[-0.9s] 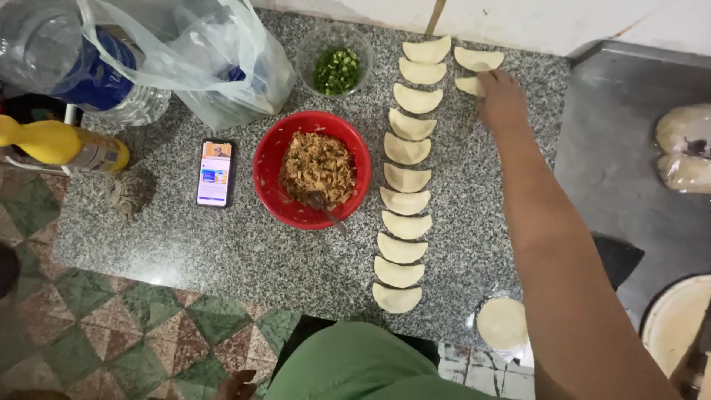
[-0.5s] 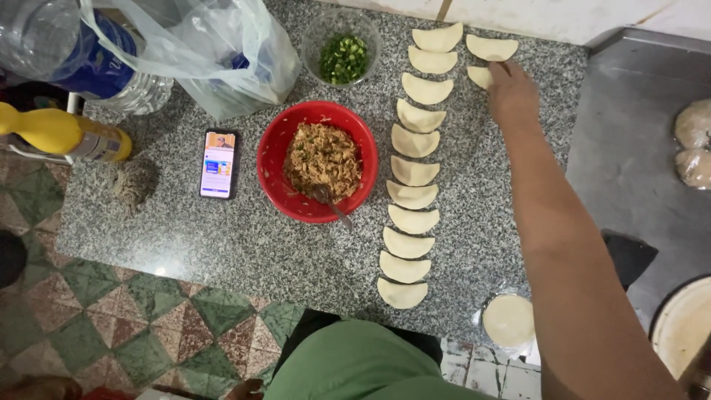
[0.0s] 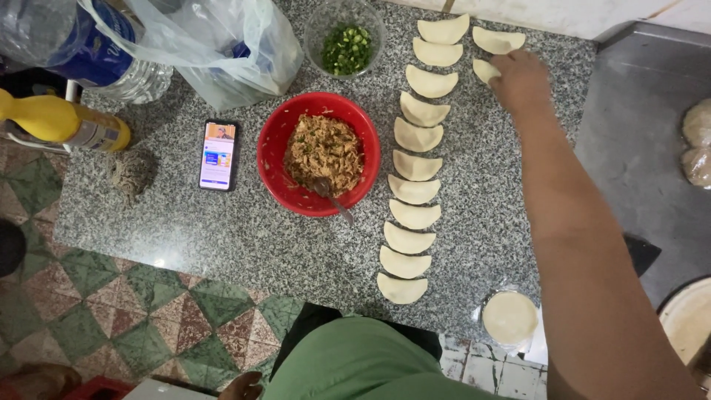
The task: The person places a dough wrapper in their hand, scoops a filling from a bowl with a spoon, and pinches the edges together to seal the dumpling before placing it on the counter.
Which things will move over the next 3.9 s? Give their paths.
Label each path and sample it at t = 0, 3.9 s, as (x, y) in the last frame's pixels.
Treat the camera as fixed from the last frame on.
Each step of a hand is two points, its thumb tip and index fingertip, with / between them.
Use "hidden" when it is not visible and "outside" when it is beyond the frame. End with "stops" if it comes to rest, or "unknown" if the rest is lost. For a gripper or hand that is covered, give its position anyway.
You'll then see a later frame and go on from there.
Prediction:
stack of round dough wrappers: (510, 318) (514, 300)
left hand: (262, 381)/(257, 372) outside
right hand: (492, 79)/(493, 61) (515, 315)/(541, 299)

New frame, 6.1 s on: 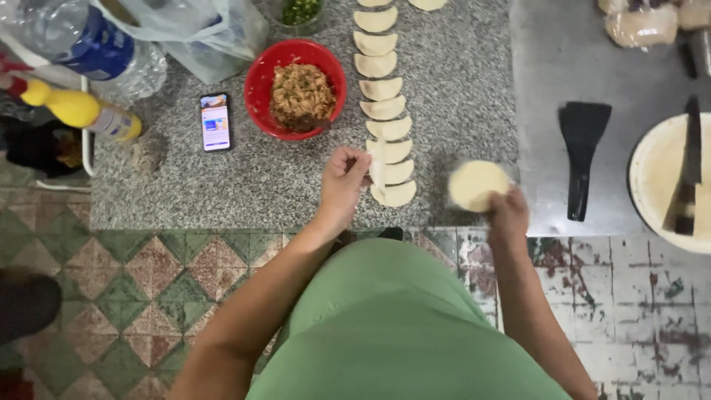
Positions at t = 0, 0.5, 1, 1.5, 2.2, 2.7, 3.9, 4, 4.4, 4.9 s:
dough wrapper / dumpling: (378, 164) (390, 191) (351, 182) (363, 135) (404, 190) (257, 115) (231, 133) stops
clear plastic separator film: hidden hidden (355, 185) (281, 146) hidden hidden hidden hidden hidden hidden
metal spoon: (311, 122) (311, 122) (311, 122) (311, 122) (311, 122) hidden (280, 115) (292, 122) (301, 92) (313, 85)
left hand: (368, 155)/(367, 163) (379, 161)/(380, 160) (339, 170)/(342, 168) (259, 143)/(264, 140) (196, 2)/outside (241, 82)/(275, 88) (211, 119)/(235, 110) stops
right hand: (491, 196)/(503, 185) (400, 203)/(397, 179) (367, 156)/(351, 155) (380, 127)/(372, 120) (406, 190)/(430, 178) (265, 108)/(274, 85) (284, 127)/(279, 120) (296, 129)/(290, 124) (298, 110)/(300, 108) (311, 97)/(308, 92)

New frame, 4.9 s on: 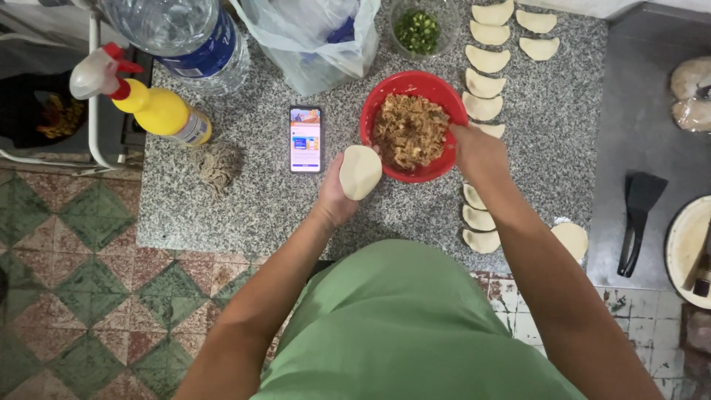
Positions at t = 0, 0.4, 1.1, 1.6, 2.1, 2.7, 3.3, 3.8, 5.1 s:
dough wrapper / dumpling: (360, 172) (360, 171) (361, 171) (360, 172) (359, 174) (343, 172) (397, 133) (399, 128) (403, 142)
metal spoon: (443, 126) (428, 153) (435, 129) (429, 144) (398, 159) (402, 158) (417, 136) (406, 149) (421, 152)
left hand: (340, 150)/(366, 143) (340, 150)/(365, 145) (342, 149)/(366, 144) (342, 149)/(366, 143) (340, 149)/(365, 146) (318, 152)/(348, 142) (374, 109)/(399, 104) (373, 106)/(402, 102) (380, 119)/(404, 115)
right hand: (454, 145)/(443, 136) (440, 171)/(426, 158) (447, 148)/(435, 138) (443, 165)/(435, 159) (409, 169)/(401, 161) (416, 167)/(409, 158) (428, 161)/(423, 143) (418, 188)/(415, 163) (432, 180)/(423, 160)

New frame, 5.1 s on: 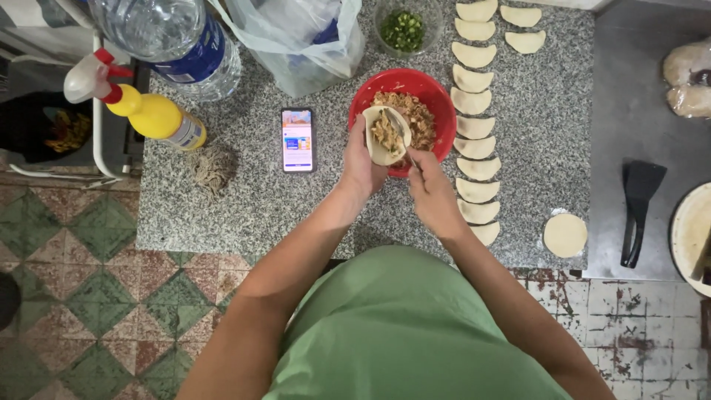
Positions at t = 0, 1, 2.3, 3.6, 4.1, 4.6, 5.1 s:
dough wrapper / dumpling: (386, 136) (328, 152) (344, 152) (345, 153) (355, 174) (427, 182) (504, 203)
metal spoon: (403, 144) (407, 151) (361, 158) (411, 146) (400, 155) stops
left hand: (361, 113)/(386, 109) (301, 138)/(325, 127) (312, 133)/(344, 123) (312, 136)/(344, 122) (323, 150)/(363, 141) (411, 168)/(412, 161) (496, 191)/(506, 177)
right hand: (414, 170)/(406, 152) (412, 165)/(406, 164) (385, 180)/(372, 164) (429, 170)/(419, 157) (409, 163)/(408, 155) (450, 179)/(446, 183) (501, 199)/(501, 190)

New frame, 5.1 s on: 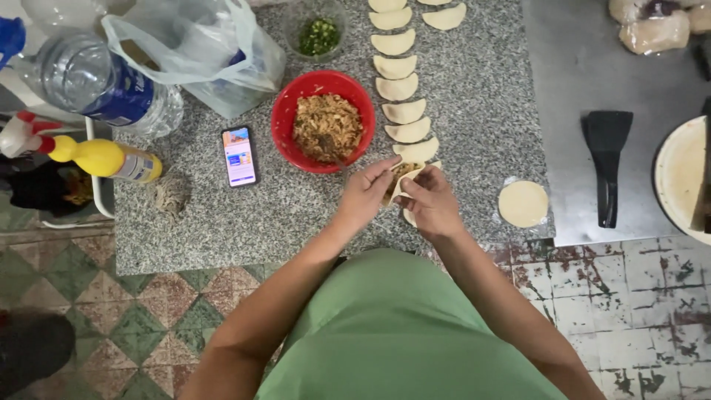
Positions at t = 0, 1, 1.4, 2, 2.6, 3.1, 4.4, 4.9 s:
dough wrapper / dumpling: (405, 181) (454, 198) (461, 206) (458, 212) (453, 210) (455, 213) (457, 223) (454, 222)
left hand: (387, 170)/(399, 156) (445, 189)/(458, 182) (454, 201)/(467, 193) (462, 207)/(462, 204) (453, 205)/(452, 201) (452, 205)/(452, 202) (444, 213)/(444, 210) (442, 208)/(444, 206)
right hand: (401, 178)/(408, 169) (469, 196)/(468, 200) (473, 198)/(470, 195) (462, 206)/(460, 202) (466, 209)/(464, 197) (469, 213)/(465, 200) (458, 218)/(453, 214) (456, 218)/(449, 209)

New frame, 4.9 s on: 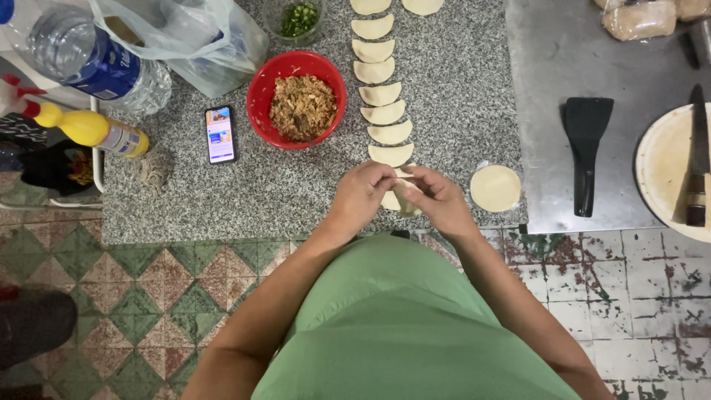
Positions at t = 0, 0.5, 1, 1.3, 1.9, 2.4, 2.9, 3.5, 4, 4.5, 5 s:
dough wrapper / dumpling: (404, 192) (405, 193) (406, 190) (424, 166) (423, 171) (422, 170) (418, 152) (442, 51) (415, 12) (413, 16) (421, 22)
left hand: (394, 178)/(396, 177) (400, 178)/(404, 178) (409, 175)/(409, 166) (412, 181)/(411, 163) (411, 179)/(409, 166) (407, 165)/(403, 159) (402, 153)/(398, 146) (315, 228)/(316, 224) (302, 260)/(304, 256) (287, 258)/(292, 253) (270, 251)/(278, 255)
right hand: (404, 187)/(399, 179) (403, 184)/(404, 186) (410, 177)/(413, 185) (439, 153)/(433, 152) (425, 165)/(423, 158) (429, 164)/(434, 152) (420, 155)/(428, 143) (440, 47)/(451, 38) (412, 29)/outside (402, 42)/(407, 14) (486, 162)/(498, 153)

